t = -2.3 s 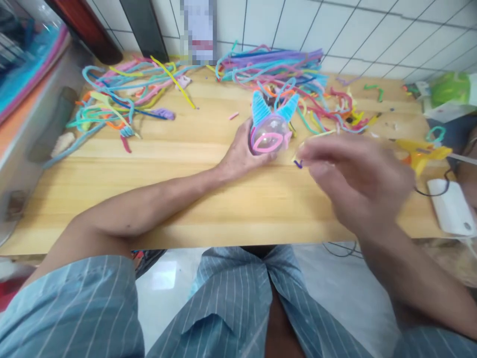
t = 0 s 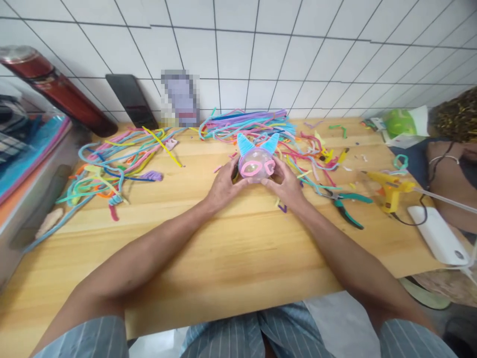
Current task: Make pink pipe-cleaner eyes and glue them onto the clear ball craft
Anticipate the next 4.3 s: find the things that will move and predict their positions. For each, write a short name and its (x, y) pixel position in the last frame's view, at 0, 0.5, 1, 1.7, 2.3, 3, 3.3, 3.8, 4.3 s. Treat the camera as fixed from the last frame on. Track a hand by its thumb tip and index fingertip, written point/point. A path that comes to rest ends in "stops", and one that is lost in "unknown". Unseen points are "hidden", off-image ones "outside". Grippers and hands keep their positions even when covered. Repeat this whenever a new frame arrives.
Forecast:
left hand: (256, 179)/(246, 156) (255, 180)/(242, 155) (257, 178)/(245, 154) (282, 256)/(287, 211) (285, 261)/(299, 244) (277, 248)/(281, 248) (254, 183)/(232, 154) (257, 182)/(240, 157) (262, 188)/(246, 161)
right hand: (258, 179)/(266, 154) (258, 177)/(264, 152) (260, 177)/(266, 153) (235, 219)/(236, 189) (234, 204)/(229, 204) (254, 198)/(258, 205) (267, 177)/(277, 156) (261, 181)/(267, 159) (269, 168)/(267, 167)

